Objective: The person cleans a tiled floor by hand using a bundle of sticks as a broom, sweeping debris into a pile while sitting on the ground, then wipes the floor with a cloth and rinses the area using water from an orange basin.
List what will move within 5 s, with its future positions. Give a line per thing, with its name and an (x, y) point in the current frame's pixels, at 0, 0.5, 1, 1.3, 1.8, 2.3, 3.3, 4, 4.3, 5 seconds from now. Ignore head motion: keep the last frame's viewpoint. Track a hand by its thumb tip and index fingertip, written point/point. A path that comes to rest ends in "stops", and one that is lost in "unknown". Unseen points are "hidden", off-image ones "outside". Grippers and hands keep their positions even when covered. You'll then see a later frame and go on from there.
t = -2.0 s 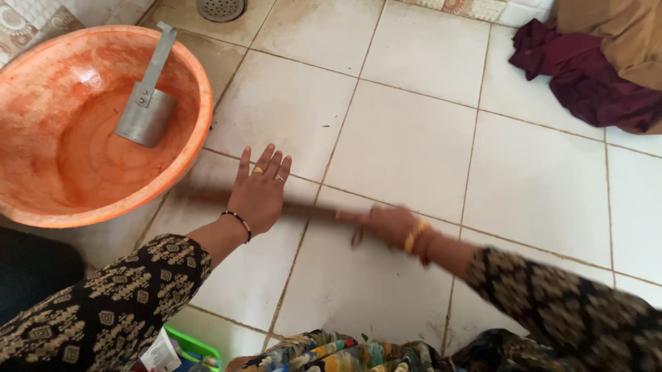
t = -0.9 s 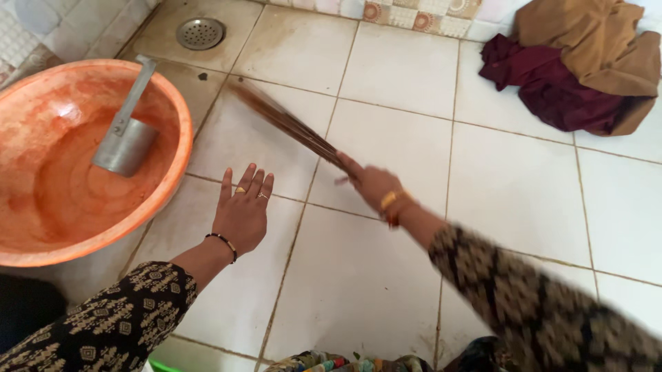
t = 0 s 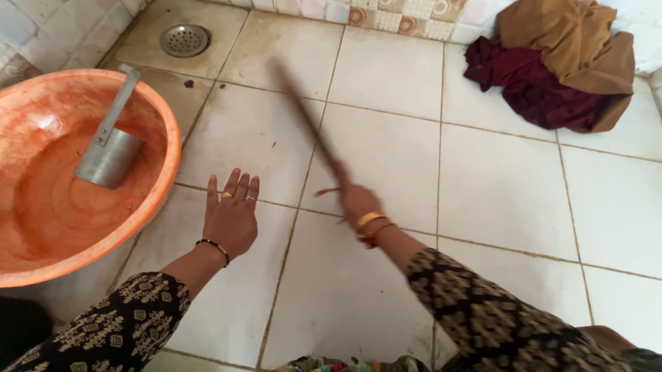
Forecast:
brown stick broom: (311, 129) (343, 131) (437, 167) (386, 163) (483, 186) (406, 169) (336, 170) (401, 170) (318, 145) (301, 153)
left hand: (245, 211)/(252, 180) (247, 212)/(255, 181) (258, 212)/(269, 182) (303, 213)/(316, 182) (371, 203)/(382, 174) (447, 220)/(409, 212) (325, 231)/(308, 220) (374, 222)/(363, 213) (326, 201)/(308, 200) (310, 199)/(297, 201)
right hand: (347, 192)/(344, 157) (365, 197)/(364, 162) (426, 239)/(443, 210) (403, 245)/(407, 205) (466, 256)/(493, 229) (416, 245)/(421, 245) (457, 250)/(460, 237) (456, 248)/(459, 234) (441, 239)/(444, 223) (415, 236)/(424, 212)

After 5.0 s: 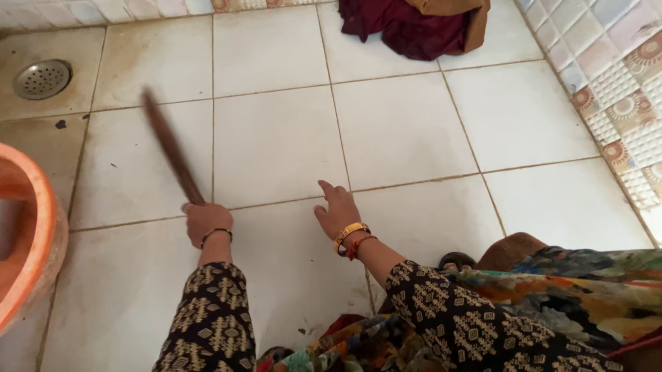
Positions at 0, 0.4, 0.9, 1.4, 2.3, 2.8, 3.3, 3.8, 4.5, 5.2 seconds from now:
brown stick broom: (178, 161) (304, 133) (191, 152) (231, 111) (276, 131) (270, 143) (322, 136) (211, 144) (247, 140) (223, 168)
left hand: (205, 204)/(195, 210) (299, 189)/(285, 186) (228, 200)/(218, 203) (281, 139)/(280, 145) (316, 155)/(313, 159) (273, 196)/(260, 192) (306, 183)/(298, 181) (242, 180)/(237, 185) (263, 167)/(255, 163) (203, 251)/(199, 215)
right hand: (318, 206)/(321, 180) (315, 198)/(318, 182) (306, 196)/(311, 182) (311, 173)/(302, 170) (342, 152)/(334, 153) (329, 179)/(343, 169) (324, 178)/(338, 164) (314, 185)/(323, 173) (296, 189)/(282, 151) (293, 203)/(277, 179)

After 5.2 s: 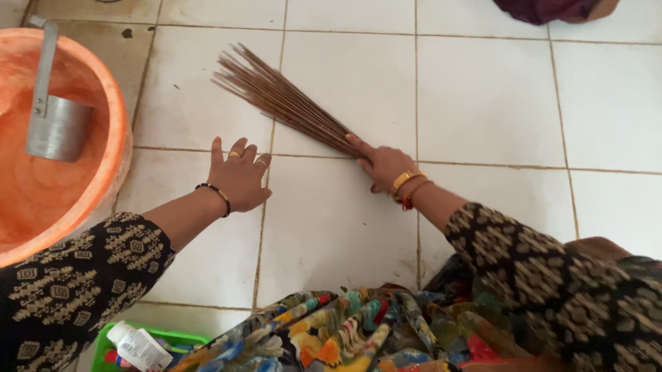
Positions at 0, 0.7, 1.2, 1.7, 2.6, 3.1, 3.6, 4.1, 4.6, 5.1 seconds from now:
brown stick broom: (298, 114) (281, 124) (307, 110) (298, 119) (286, 133) (295, 124) (325, 101) (285, 127) (272, 181) (265, 190)
left hand: (265, 193)/(265, 158) (251, 193)/(252, 159) (249, 189)/(250, 154) (250, 189)/(251, 156) (237, 182)/(247, 155) (236, 184)/(247, 157) (243, 183)/(251, 155) (240, 181)/(248, 154) (241, 178)/(247, 152) (236, 184)/(242, 159)
right hand: (361, 165)/(349, 136) (339, 176)/(324, 144) (358, 165)/(351, 136) (357, 166)/(347, 138) (344, 191)/(336, 162) (345, 180)/(338, 150) (363, 155)/(359, 126) (353, 174)/(341, 145) (354, 214)/(326, 183) (346, 219)/(323, 196)

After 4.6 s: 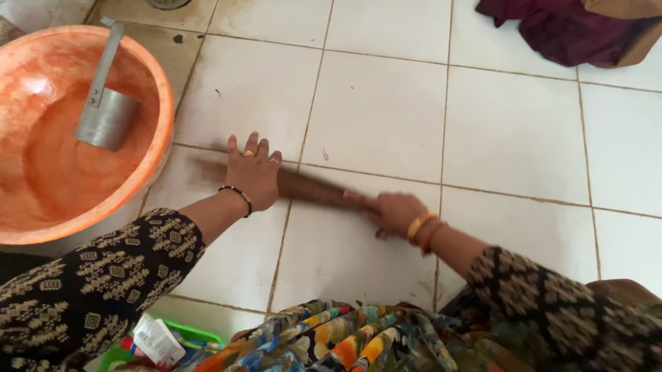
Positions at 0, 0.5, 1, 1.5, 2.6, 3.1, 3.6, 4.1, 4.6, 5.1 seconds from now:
brown stick broom: (295, 186) (288, 194) (296, 158) (329, 122) (405, 89) (303, 127) (347, 103) (381, 103) (306, 132) (342, 124)
left hand: (266, 180)/(274, 155) (260, 185)/(268, 162) (258, 184)/(268, 162) (257, 183)/(266, 163) (255, 188)/(264, 169) (255, 189)/(264, 173) stops
right hand: (372, 226)/(347, 192) (363, 230)/(343, 206) (356, 206)/(340, 177) (384, 178)/(375, 149) (417, 157)/(423, 119) (361, 198)/(345, 149) (372, 168)/(368, 130) (412, 167)/(408, 126) (367, 191)/(350, 154) (382, 192)/(373, 151)

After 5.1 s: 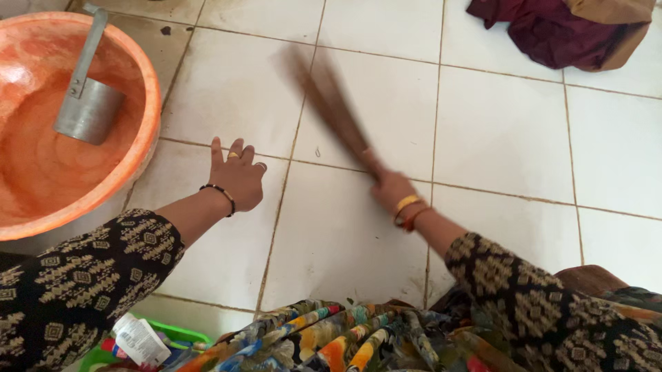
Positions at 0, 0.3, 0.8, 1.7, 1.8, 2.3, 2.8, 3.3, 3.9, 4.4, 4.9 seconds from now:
brown stick broom: (339, 119) (307, 137) (318, 137) (307, 148) (317, 143) (371, 123) (364, 117) (295, 157) (369, 118) (359, 116) (295, 159)
right hand: (379, 189)/(371, 147) (383, 189)/(360, 153) (373, 206)/(356, 166) (365, 218)/(350, 176) (375, 213)/(364, 167) (392, 199)/(391, 154) (406, 189)/(400, 144) (359, 222)/(338, 181) (392, 193)/(390, 149) (408, 187)/(396, 143) (360, 223)/(338, 183)

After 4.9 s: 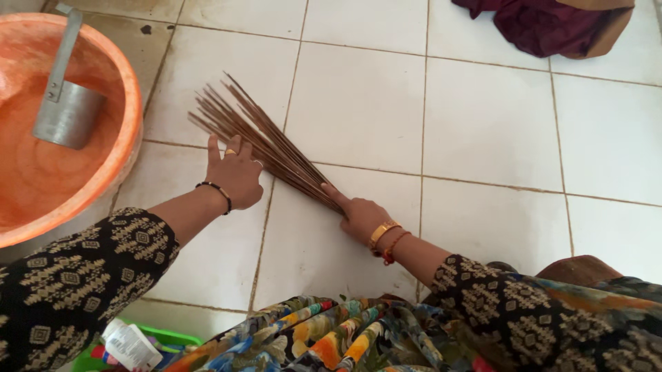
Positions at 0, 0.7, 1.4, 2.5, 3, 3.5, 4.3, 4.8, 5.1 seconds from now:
brown stick broom: (281, 157) (265, 171) (346, 126) (317, 135) (409, 105) (319, 113) (359, 99) (332, 107) (361, 94)
left hand: (248, 186)/(257, 168) (247, 186)/(253, 170) (249, 184)/(258, 166) (255, 183)/(264, 164) (250, 185)/(260, 155) (252, 188)/(261, 165) stops
right hand: (350, 218)/(326, 179) (338, 224)/(311, 192) (385, 201)/(377, 157) (380, 208)/(364, 168) (415, 183)/(420, 139) (365, 197)/(360, 144) (371, 173)/(374, 137) (380, 163)/(367, 133) (375, 163)/(377, 129)

